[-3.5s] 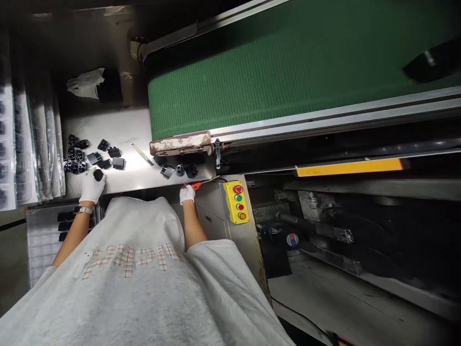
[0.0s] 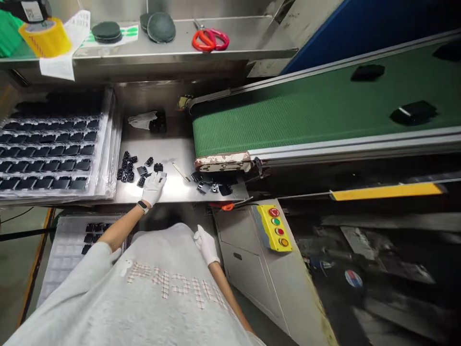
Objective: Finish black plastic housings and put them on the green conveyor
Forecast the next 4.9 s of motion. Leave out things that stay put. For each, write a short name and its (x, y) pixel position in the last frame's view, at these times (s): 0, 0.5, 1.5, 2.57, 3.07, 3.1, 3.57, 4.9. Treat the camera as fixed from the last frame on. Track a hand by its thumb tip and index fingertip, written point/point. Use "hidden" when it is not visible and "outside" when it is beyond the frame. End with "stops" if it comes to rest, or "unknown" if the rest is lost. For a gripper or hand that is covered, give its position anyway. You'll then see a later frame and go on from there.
left hand: (163, 186)/(163, 179) (153, 169)/(147, 168) (143, 167)/(139, 165) (150, 179)/(142, 175) (146, 182)/(141, 180) (145, 182)/(141, 180) (142, 178)/(137, 180) (156, 176)/(156, 171)

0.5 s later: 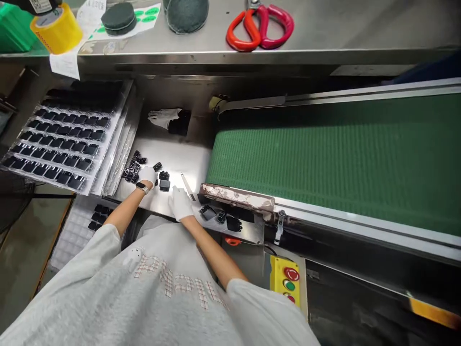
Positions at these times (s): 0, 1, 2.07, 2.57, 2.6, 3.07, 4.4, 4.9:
left hand: (158, 175)/(153, 172) (149, 170)/(146, 167) (150, 186)/(145, 179) (147, 186)/(145, 183) (147, 186)/(144, 183) (145, 182)/(140, 182) (158, 184)/(160, 178) (159, 167)/(155, 164)
right hand: (171, 199)/(171, 191) (148, 167)/(150, 164) (155, 176)/(159, 173) unknown

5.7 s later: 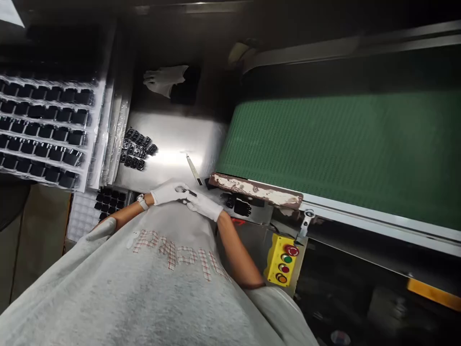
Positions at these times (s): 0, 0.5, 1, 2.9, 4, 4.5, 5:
black plastic housing: (183, 191) (152, 158) hidden hidden hidden hidden hidden
black plastic housing: hidden hidden hidden (153, 180) (124, 173) (120, 176) (120, 176)
black plastic housing: hidden hidden hidden hidden (196, 195) (181, 205) (183, 206)
left hand: (187, 193)/(187, 188) (157, 160)/(149, 159) (156, 154)/(146, 155) (155, 185)/(154, 177) (132, 175)/(120, 169) (185, 223)/(185, 184) (182, 217)/(183, 187)
right hand: (181, 193)/(179, 197) (191, 187)/(191, 182) (225, 201)/(230, 201) (148, 177)/(154, 180) (196, 189)/(190, 193) (182, 188)/(173, 202) (173, 196)/(172, 211)

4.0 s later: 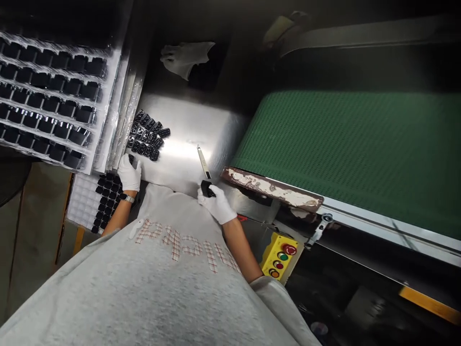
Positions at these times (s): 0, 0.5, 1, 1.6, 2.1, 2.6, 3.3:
black plastic housing: (207, 188) (197, 200) (199, 202) (193, 199) (175, 199) (137, 167) (131, 163)
left hand: (139, 162)/(127, 154) (202, 217)/(207, 176) (202, 211)/(203, 179) (194, 209)/(193, 179) (181, 193)/(180, 191) (144, 166)/(142, 164) (135, 161)/(129, 162)
right hand: (208, 182)/(199, 186) (200, 181)/(187, 194) (192, 188)/(187, 203) (189, 184)/(187, 194) (176, 190)/(175, 188) (215, 190)/(213, 195) (237, 189)/(244, 195)

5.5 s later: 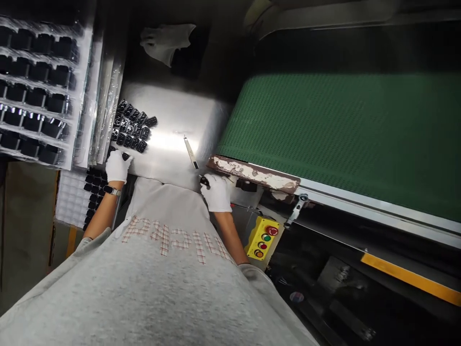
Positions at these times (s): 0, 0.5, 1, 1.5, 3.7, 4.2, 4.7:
black plastic housing: (205, 182) (125, 158) (133, 157) stops
black plastic housing: hidden hidden hidden (183, 173) (140, 157) stops
black plastic housing: hidden hidden hidden hidden hidden (264, 258) (161, 197)
left hand: (131, 158)/(123, 153) (126, 164)/(121, 158) (163, 168)/(162, 164) (183, 174)/(182, 168) (147, 163)/(139, 152) (238, 254)/(267, 210) (173, 206)/(174, 187)
right hand: (205, 183)/(203, 177) (128, 165)/(130, 163) (233, 182)/(239, 187) (180, 178)/(181, 171) unknown

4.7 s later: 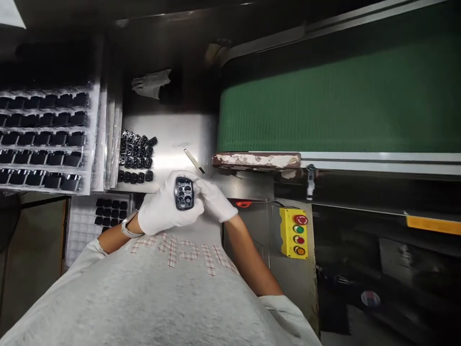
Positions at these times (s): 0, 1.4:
black plastic housing: (184, 193) (168, 193)
left hand: (198, 200)/(195, 180) (179, 197)/(171, 158)

